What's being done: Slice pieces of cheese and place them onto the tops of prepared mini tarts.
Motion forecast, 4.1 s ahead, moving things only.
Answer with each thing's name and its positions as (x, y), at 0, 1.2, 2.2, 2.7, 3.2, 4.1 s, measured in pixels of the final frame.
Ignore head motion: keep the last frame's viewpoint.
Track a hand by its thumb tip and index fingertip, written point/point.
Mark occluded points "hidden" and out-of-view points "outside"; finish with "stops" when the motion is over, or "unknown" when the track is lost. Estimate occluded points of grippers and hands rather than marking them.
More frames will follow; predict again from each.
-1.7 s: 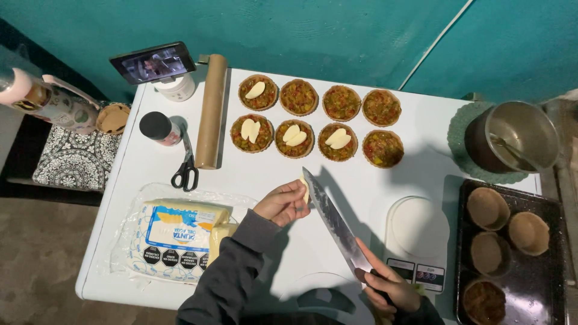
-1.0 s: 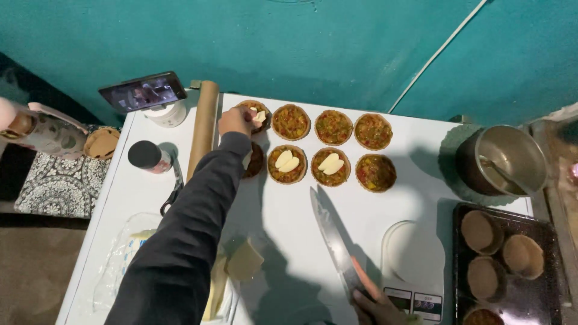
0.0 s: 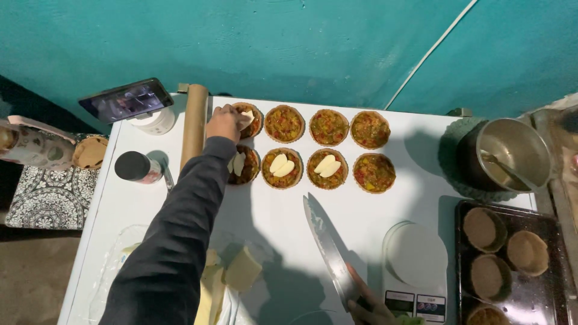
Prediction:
large kitchen knife: (331, 255) (289, 291) (279, 284) (284, 283) (286, 285) (310, 295)
thin cheese slice: hidden hidden hidden (252, 256) (252, 256) (263, 252)
left hand: (240, 123)/(248, 117) (252, 283)/(246, 265) (250, 285)/(247, 261) (266, 305)/(271, 273) (259, 295)/(250, 271) (257, 256)/(269, 252)
right hand: (349, 304)/(346, 270) outside/(305, 311) outside/(296, 302) outside/(296, 299) (313, 319)/(302, 291) outside/(332, 304)

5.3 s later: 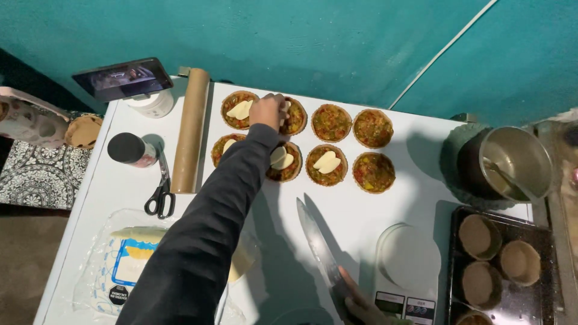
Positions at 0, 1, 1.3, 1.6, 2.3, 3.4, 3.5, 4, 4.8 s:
large kitchen knife: (323, 255) (276, 280) (272, 284) (272, 280) (264, 277) (283, 279) (291, 272) (298, 290) (336, 266)
small cheese chunk: (240, 262) (233, 262) (233, 259) (232, 258) (225, 257) (237, 263) stops
thin cheese slice: hidden hidden hidden hidden hidden hidden hidden (261, 248) (301, 217)
left hand: (282, 109)/(280, 105) (242, 282)/(239, 264) (245, 279)/(241, 259) (247, 277)/(240, 256) (244, 279)/(237, 253) (258, 279)/(236, 252) (255, 276)/(234, 250) (250, 252)/(266, 246) (295, 215)/(296, 216)
right hand: (346, 299)/(340, 273) outside/(300, 301) outside/(291, 300) outside/(287, 303) outside/(277, 294) (312, 322)/(304, 290) (319, 323)/(313, 288) outside/(319, 299) (353, 324)/(348, 281)

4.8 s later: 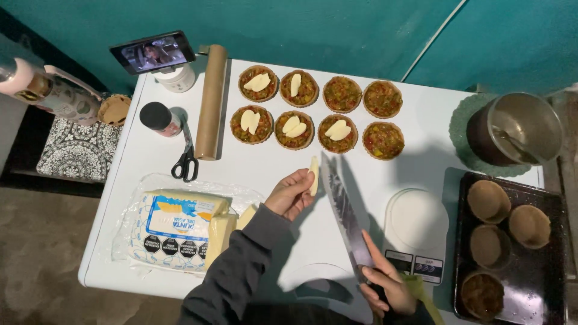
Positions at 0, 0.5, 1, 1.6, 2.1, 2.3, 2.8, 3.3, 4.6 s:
large kitchen knife: (348, 221) (362, 212) (358, 213) (298, 237) (292, 241) (302, 234) (305, 227) (295, 233) (296, 229)
small cheese chunk: (247, 217) (247, 217) (247, 217) (256, 216) (258, 226) (260, 225) (270, 213) (266, 211) (262, 207)
thin cheese slice: (313, 176) (306, 86) (305, 83) (306, 89) stops
left hand: (308, 174)/(309, 175) (310, 95)/(299, 90) (305, 92)/(296, 90) (265, 216)/(258, 204) (266, 234)/(249, 208) (265, 238)/(261, 217) (272, 220)/(260, 198) (270, 215)/(259, 202) (275, 243)/(281, 211)
right hand: (364, 271)/(359, 235) (368, 262)/(373, 231) (364, 262)/(368, 233) (329, 275)/(321, 250) (331, 284)/(314, 261) (336, 279)/(321, 249) (340, 274)/(328, 242) (327, 280)/(311, 251) (319, 269)/(307, 244)

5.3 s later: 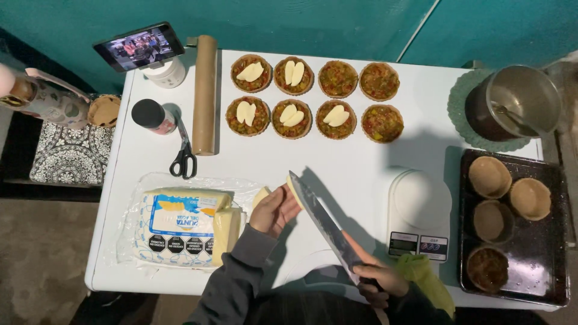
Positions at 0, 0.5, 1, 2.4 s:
large kitchen knife: (328, 227) (343, 224) (373, 189) (315, 223)
thin cheese slice: (294, 191) (312, 186) (348, 142) (343, 76)
left hand: (277, 189)/(291, 183) (306, 181)/(315, 182) (337, 136)/(341, 137) (286, 208)/(283, 200)
right hand: (354, 269)/(344, 235) (369, 266)/(355, 236) (386, 230)/(378, 206) (344, 258)/(337, 237)

